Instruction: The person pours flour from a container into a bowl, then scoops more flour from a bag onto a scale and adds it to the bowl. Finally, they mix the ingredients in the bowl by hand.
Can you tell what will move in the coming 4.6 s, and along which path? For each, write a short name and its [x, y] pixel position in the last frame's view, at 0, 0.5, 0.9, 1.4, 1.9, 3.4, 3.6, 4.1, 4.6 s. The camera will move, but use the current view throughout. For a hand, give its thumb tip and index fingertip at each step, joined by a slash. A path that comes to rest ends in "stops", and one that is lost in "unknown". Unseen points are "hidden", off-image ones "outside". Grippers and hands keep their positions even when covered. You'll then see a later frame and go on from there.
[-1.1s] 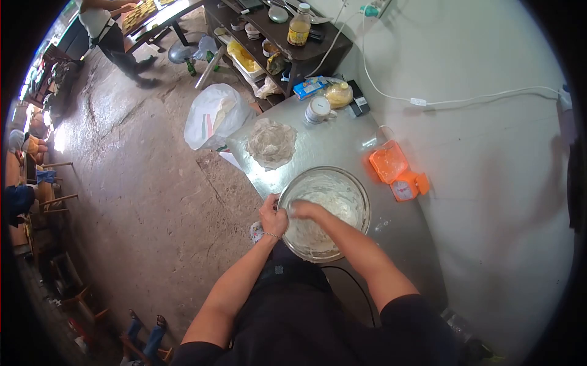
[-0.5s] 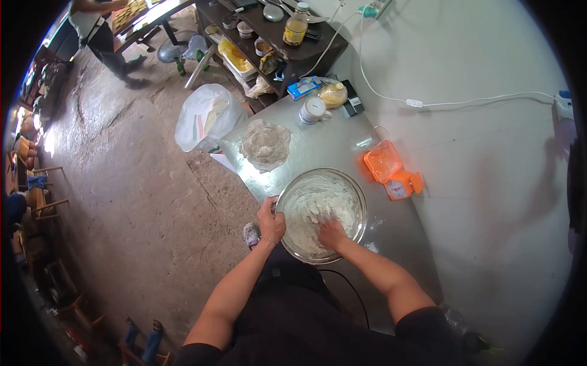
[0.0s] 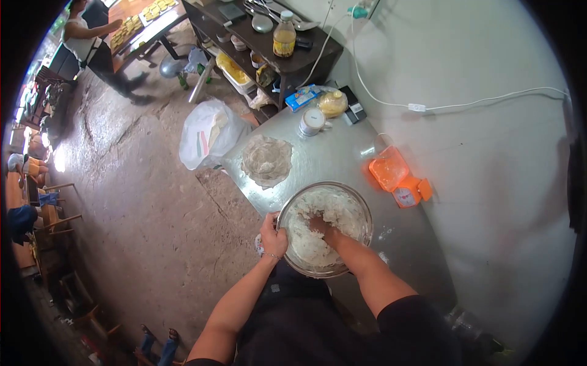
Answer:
right hand: [308, 229]/[300, 217] [332, 232]/[341, 216] [329, 199]/[323, 201] [289, 238]/[288, 234] [318, 257]/[308, 238] [294, 216]/[292, 219] [306, 251]/[307, 245] [319, 248]/[308, 225] [309, 232]/[300, 213]

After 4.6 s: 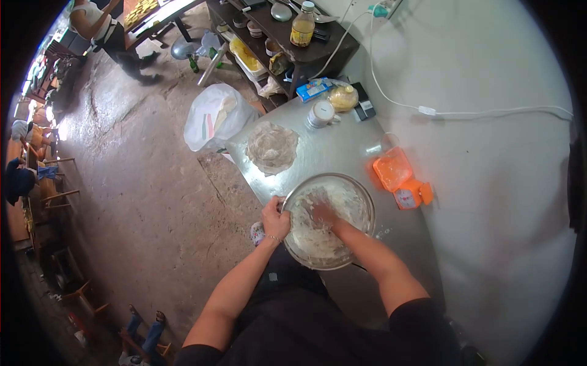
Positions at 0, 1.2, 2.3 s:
left hand: [283, 211]/[285, 202] [286, 210]/[288, 201] [243, 225]/[240, 214]
right hand: [308, 223]/[300, 204] [340, 213]/[345, 205] [323, 231]/[330, 224]

